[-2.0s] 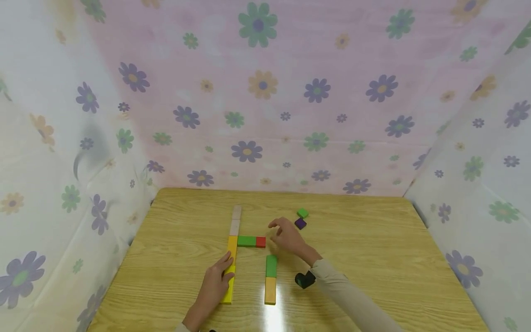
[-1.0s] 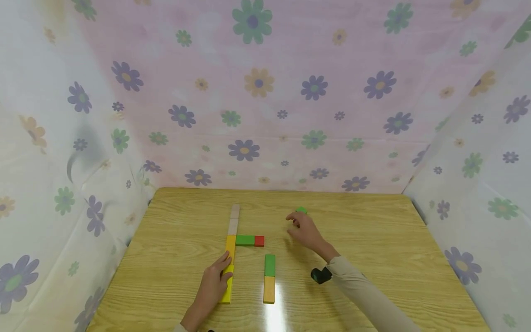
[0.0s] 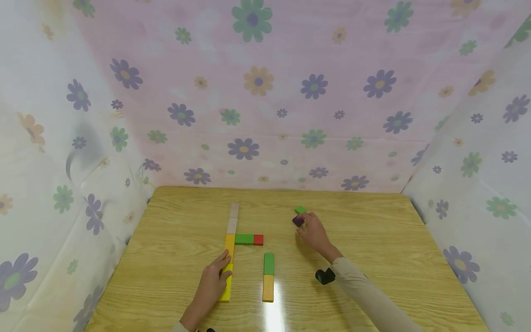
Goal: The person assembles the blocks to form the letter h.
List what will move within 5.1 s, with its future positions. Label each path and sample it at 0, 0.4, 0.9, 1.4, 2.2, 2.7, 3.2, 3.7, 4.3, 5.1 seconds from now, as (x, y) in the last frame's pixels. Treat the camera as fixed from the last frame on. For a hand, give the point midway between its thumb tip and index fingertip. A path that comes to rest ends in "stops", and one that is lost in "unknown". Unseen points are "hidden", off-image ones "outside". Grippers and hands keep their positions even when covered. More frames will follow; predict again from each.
small purple square block: (298, 220) (298, 220) (298, 220) (297, 220) (291, 222) (283, 226) (277, 231) (274, 234) (273, 236) (270, 239)
right hand: (302, 224) (304, 223) (301, 222) (301, 222) (295, 224) (287, 229) (281, 233) (279, 236) (277, 239) (273, 242)

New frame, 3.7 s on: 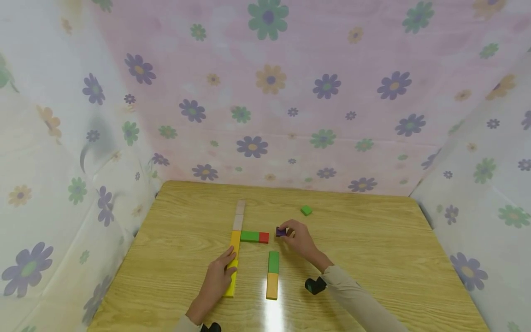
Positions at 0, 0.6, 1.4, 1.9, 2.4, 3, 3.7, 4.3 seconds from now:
right hand: (285, 235) (283, 238) (279, 240) (278, 241) (277, 241) (279, 240) (290, 227) (300, 217)

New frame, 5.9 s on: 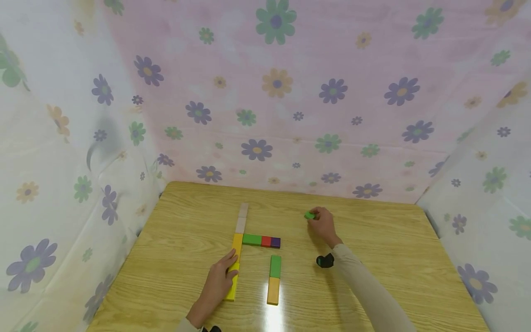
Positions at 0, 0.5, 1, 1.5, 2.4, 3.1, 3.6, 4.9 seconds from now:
small green square block: (309, 216) (307, 219) (302, 222) (299, 226) (292, 235) (286, 241) (282, 244) (277, 250)
right hand: (314, 217) (312, 220) (307, 224) (303, 228) (297, 237) (291, 243) (287, 247) (281, 254)

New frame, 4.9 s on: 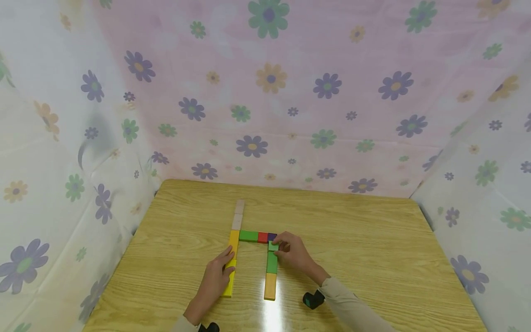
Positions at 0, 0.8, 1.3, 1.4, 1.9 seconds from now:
right hand: (278, 250) (275, 266) stops

